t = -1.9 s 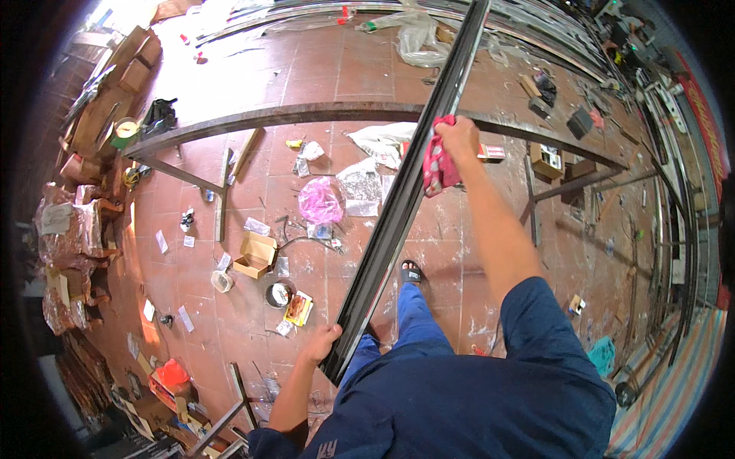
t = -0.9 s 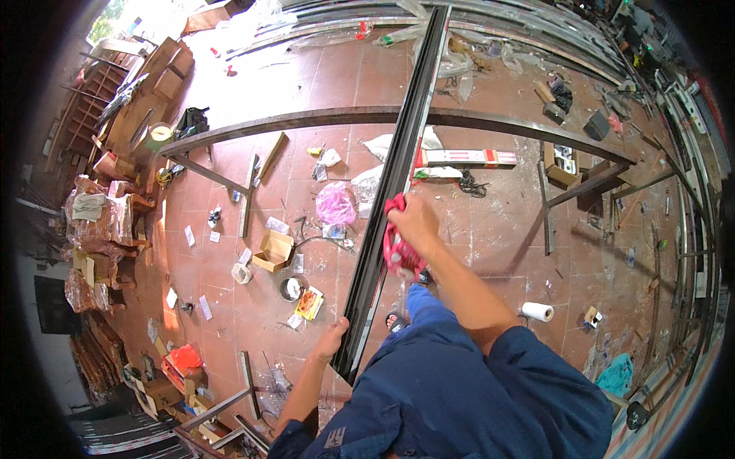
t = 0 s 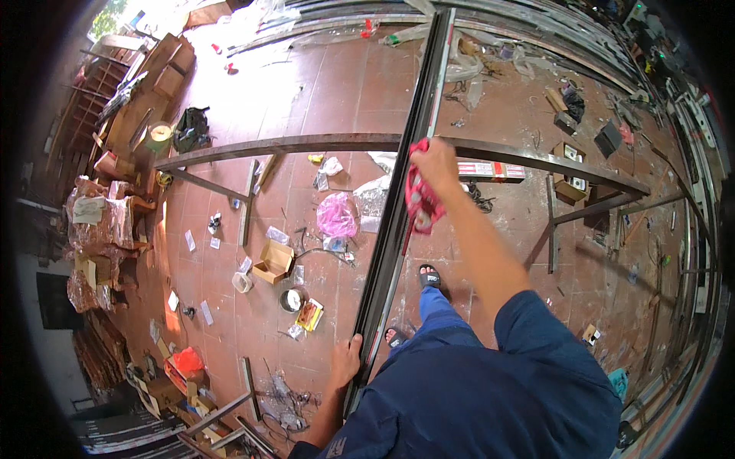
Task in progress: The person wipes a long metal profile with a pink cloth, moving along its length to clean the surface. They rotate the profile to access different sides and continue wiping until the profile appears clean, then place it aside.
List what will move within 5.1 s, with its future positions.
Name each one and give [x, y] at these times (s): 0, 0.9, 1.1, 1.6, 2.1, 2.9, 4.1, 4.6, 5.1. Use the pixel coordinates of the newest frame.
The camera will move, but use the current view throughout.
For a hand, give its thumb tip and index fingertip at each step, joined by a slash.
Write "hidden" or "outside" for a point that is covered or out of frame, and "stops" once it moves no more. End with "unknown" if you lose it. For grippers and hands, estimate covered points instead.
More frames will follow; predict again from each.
long dark metal profile: [396, 218] [392, 211] [393, 235] [392, 228] [403, 221] [389, 237] [393, 243] [377, 261] [379, 272]
pink patterned cloth: [421, 197] [401, 263] [398, 320] [419, 202] [437, 146] [395, 312] [429, 159] [387, 328] [416, 214]
left hand: [358, 335]/[354, 348] [376, 277]/[379, 289] [373, 279]/[372, 289] [365, 308]/[365, 314] [364, 316]/[365, 323] [361, 317]/[360, 322] [348, 353]/[345, 357] [349, 347]/[347, 350] [340, 373]/[335, 375]
right hand: [419, 153]/[427, 152] [397, 231]/[407, 227] [389, 276]/[397, 270] [412, 162]/[420, 162] [429, 97]/[437, 98] [388, 267]/[396, 264] [421, 125]/[429, 124] [382, 282]/[390, 277] [407, 172]/[416, 170]

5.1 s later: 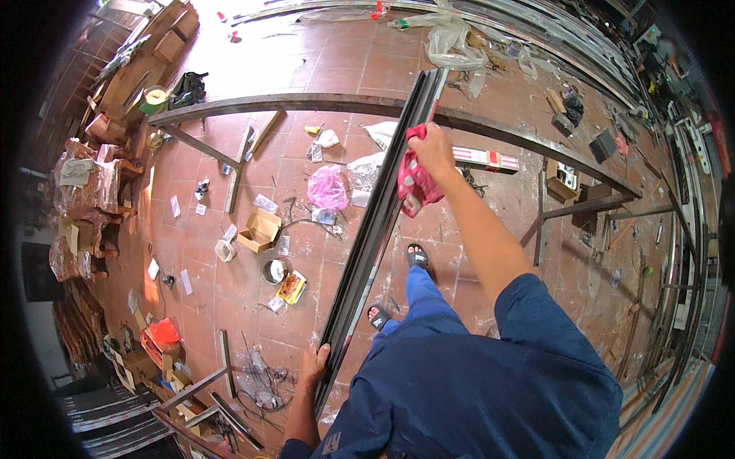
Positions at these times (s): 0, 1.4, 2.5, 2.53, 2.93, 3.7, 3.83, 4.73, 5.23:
long dark metal profile: [371, 241] [377, 235] [399, 202] [397, 204] [380, 233] [371, 243] [376, 237] [374, 241] [374, 233]
pink patterned cloth: [417, 180] [383, 177] [444, 123] [444, 124] [419, 159] [421, 129] [436, 123] [419, 131] [384, 271]
left hand: [326, 345]/[320, 348] [339, 311]/[348, 330] [350, 305]/[361, 324] [350, 308]/[361, 326] [345, 321]/[357, 339] [318, 376]/[318, 390] [315, 375]/[315, 389] [327, 334]/[338, 353] [330, 326]/[343, 346]
right hand: [412, 138]/[420, 138] [381, 180]/[385, 163] [408, 65]/[414, 58] [406, 66]/[413, 61] [372, 187]/[373, 176] [390, 78]/[394, 71] [407, 60]/[409, 55] [389, 82]/[400, 81] [337, 282]/[336, 278]

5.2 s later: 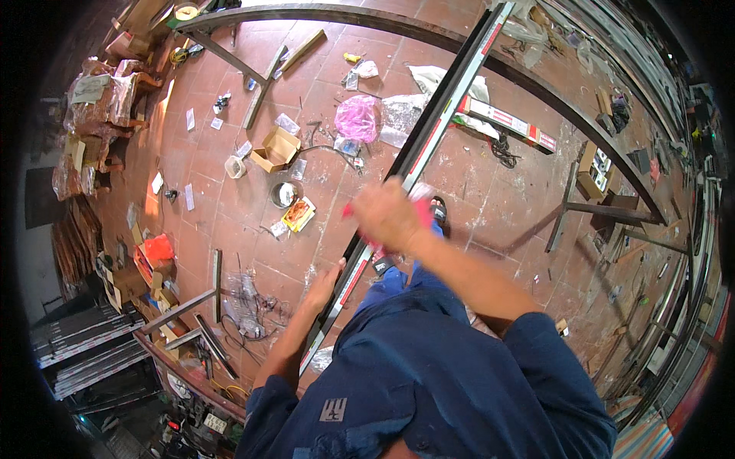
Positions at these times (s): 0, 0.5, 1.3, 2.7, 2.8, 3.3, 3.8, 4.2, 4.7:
long dark metal profile: [408, 170] [413, 182] [399, 191] [412, 153] [416, 160] [431, 195] [448, 187] [459, 173] [470, 170]
pink patterned cloth: [416, 212] [450, 143] [413, 167] [400, 257] [402, 281] [422, 326] [492, 318] [487, 314] [493, 237]
left hand: [339, 261]/[347, 286] [373, 208]/[397, 231] [362, 257]/[384, 284] [391, 237]/[416, 242] [394, 238]/[418, 237] [412, 250]/[439, 261] [426, 247]/[456, 251] [442, 244]/[456, 239] [454, 249]/[468, 253]
right hand: [361, 214]/[361, 209] [420, 99]/[431, 90] [384, 144]/[387, 132] [380, 231]/[383, 218] [383, 257]/[387, 247] [425, 324]/[428, 322] [516, 287]/[516, 281] [490, 290]/[491, 280] [483, 208]/[490, 197]

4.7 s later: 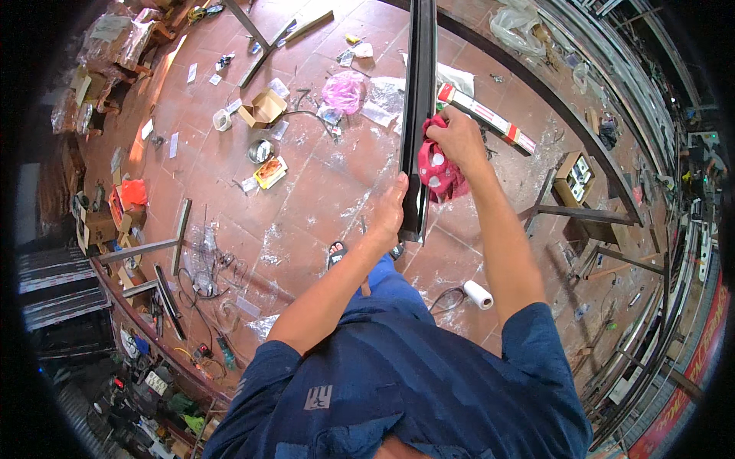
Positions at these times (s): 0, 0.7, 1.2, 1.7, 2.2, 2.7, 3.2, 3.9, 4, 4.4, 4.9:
long dark metal profile: [420, 101] [407, 96] [387, 94] [382, 98] [392, 96] [382, 84] [355, 103] [360, 62] [348, 107] [375, 74] [403, 46]
pink patterned cloth: [440, 168] [406, 199] [365, 224] [388, 198] [387, 185] [368, 212] [312, 157] [355, 129] [378, 103] [417, 48] [401, 79]
left hand: [398, 174]/[415, 188] [376, 180]/[395, 186] [338, 170]/[368, 184] [347, 165]/[379, 181] [354, 165]/[385, 181] [331, 168]/[366, 183] [297, 160]/[346, 175] [311, 165]/[330, 176] [307, 169]/[325, 176] [300, 185]/[309, 182] [364, 131]/[342, 115]
right hand: [430, 134]/[439, 129] [398, 154]/[406, 150] [348, 192]/[351, 186] [346, 235]/[351, 229] [368, 154]/[372, 147] [353, 181]/[345, 172] [317, 199]/[309, 194] [355, 118]/[337, 115] [375, 87]/[357, 84] [414, 36]/[397, 32] [392, 71]/[379, 67]

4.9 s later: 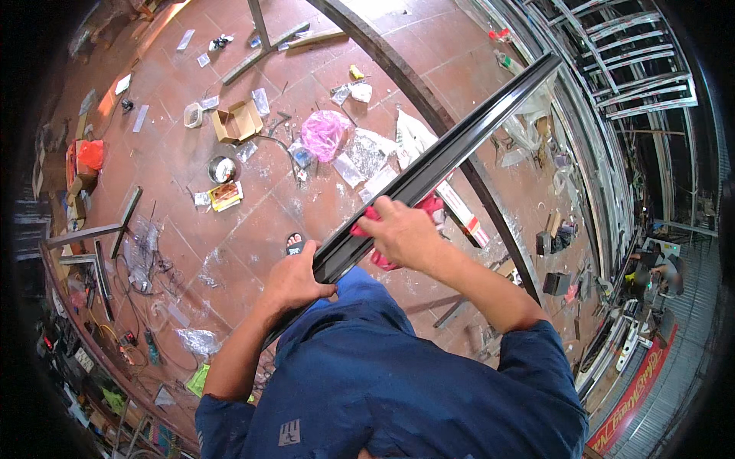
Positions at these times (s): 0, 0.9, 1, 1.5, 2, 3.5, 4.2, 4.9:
long dark metal profile: [408, 190] [398, 217] [381, 217] [373, 222] [374, 229] [350, 247] [380, 244] [382, 242]
pink patterned cloth: [388, 247] [430, 222] [396, 237] [463, 190] [426, 237] [395, 212] [426, 232] [469, 200]
left hand: [334, 291]/[316, 250] [339, 305]/[324, 264] [328, 306]/[316, 267] [257, 347]/[253, 309] [275, 345]/[267, 313] [272, 341]/[257, 319] [293, 344]/[276, 317] [270, 337]/[250, 320]
right hand: [384, 230]/[372, 219] [427, 199]/[421, 190] [396, 227]/[385, 219] [468, 162]/[459, 153] [434, 200]/[424, 193] [410, 203]/[408, 198] [447, 184]/[452, 181] [505, 141]/[507, 147]

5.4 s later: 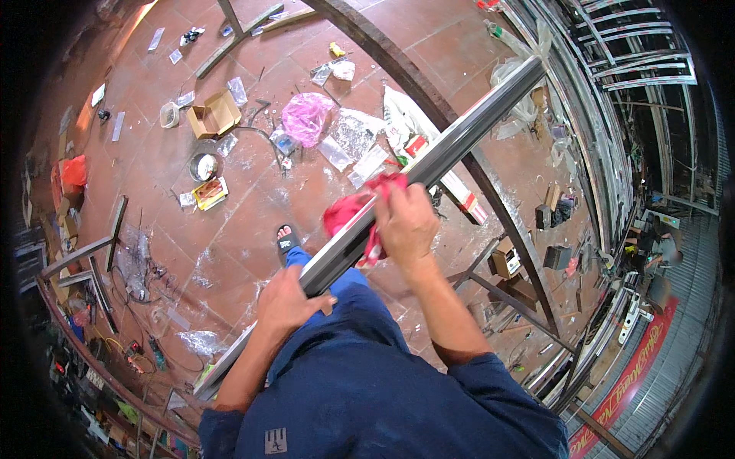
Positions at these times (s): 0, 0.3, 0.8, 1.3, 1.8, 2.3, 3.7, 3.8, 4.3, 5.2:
long dark metal profile: [358, 235] [366, 230] [365, 241] [350, 264] [327, 320] [342, 338] [412, 296] [411, 294] [392, 291] [393, 263]
pink patterned cloth: [356, 216] [451, 185] [349, 229] [358, 227] [356, 248] [356, 376] [360, 346] [345, 346] [415, 285] [356, 349]
left hand: [324, 303]/[298, 273] [261, 353]/[249, 337] [294, 332]/[273, 328] [325, 319]/[303, 309] [285, 333]/[325, 353] [296, 321]/[353, 340] [369, 357]/[380, 344] [368, 352]/[380, 334] [354, 339]/[363, 334] [334, 325]/[341, 324]
right hand: [388, 185]/[400, 190] [474, 107]/[481, 110] [383, 204]/[389, 194] [363, 227]/[365, 220] [392, 221]/[384, 207] [346, 329]/[344, 304] [415, 347]/[418, 341] [377, 365]/[386, 364] [424, 263]/[431, 263] [364, 332]/[368, 324]

